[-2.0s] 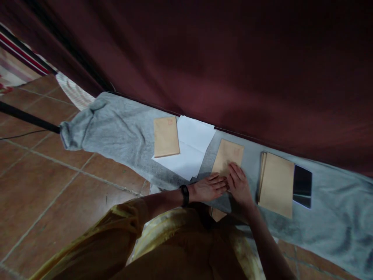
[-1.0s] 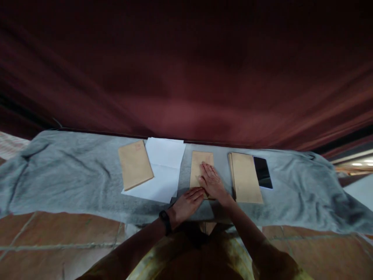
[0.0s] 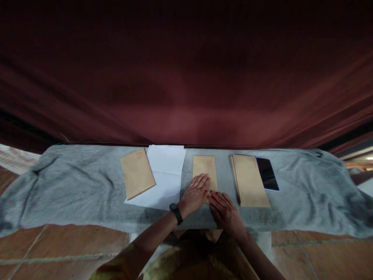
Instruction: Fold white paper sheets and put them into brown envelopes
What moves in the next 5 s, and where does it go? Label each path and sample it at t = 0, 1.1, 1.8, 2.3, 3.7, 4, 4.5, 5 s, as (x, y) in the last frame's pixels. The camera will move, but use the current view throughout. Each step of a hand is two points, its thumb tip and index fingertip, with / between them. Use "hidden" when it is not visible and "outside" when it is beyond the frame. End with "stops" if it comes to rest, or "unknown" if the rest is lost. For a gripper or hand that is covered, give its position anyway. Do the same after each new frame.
left hand: (208, 193)/(211, 181) (212, 182)/(213, 170) (212, 198)/(214, 186) (206, 206)/(209, 196) (200, 209)/(204, 204) (198, 207)/(204, 201) (202, 202)/(205, 198) (218, 180)/(218, 167)
right hand: (213, 209)/(207, 197) (215, 208)/(208, 198) (217, 209)/(208, 201) (216, 207)/(209, 199) (217, 210)/(212, 205) (217, 205)/(213, 200) (207, 216)/(203, 202) (206, 214)/(202, 200)

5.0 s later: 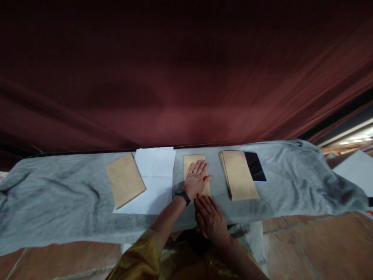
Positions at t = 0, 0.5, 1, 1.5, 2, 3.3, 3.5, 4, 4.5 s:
left hand: (210, 178)/(209, 166) (210, 181)/(210, 169) (209, 205)/(207, 187) (205, 221)/(207, 199) (205, 221)/(205, 197) (204, 219)/(206, 198) (203, 217)/(207, 198) (202, 217)/(201, 196) (202, 220)/(203, 201)
right hand: (199, 214)/(194, 201) (200, 215)/(194, 202) (202, 218)/(195, 211) (206, 219)/(204, 203) (198, 199)/(196, 184) (205, 202)/(205, 187) (201, 215)/(205, 197) (201, 216)/(204, 198) (202, 218)/(202, 201)

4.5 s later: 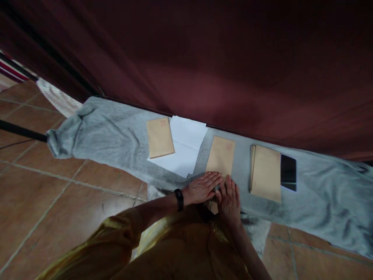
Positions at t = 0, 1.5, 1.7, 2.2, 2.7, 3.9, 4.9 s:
brown envelope: (220, 158) (221, 158) (221, 158) (221, 159) (221, 158) (229, 162) (226, 161)
left hand: (216, 194)/(222, 180) (232, 186)/(231, 169) (234, 175)/(233, 161) (235, 160)/(234, 147) (226, 167)/(229, 155) (229, 175)/(233, 166) (232, 171)/(237, 162)
right hand: (217, 193)/(221, 179) (219, 193)/(221, 180) (218, 192)/(223, 180) (217, 191)/(225, 179) (217, 191)/(220, 179) (229, 180)/(223, 184) (219, 181)/(215, 187)

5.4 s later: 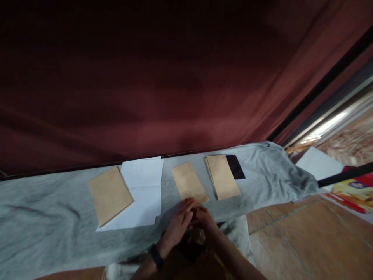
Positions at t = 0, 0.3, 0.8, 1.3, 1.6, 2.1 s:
brown envelope: (189, 184) (202, 180) (222, 175) stops
left hand: (191, 213)/(197, 202) (177, 220)/(181, 207) (175, 224)/(181, 213) (164, 217)/(166, 205) (161, 216)/(152, 205) (150, 225)/(153, 214)

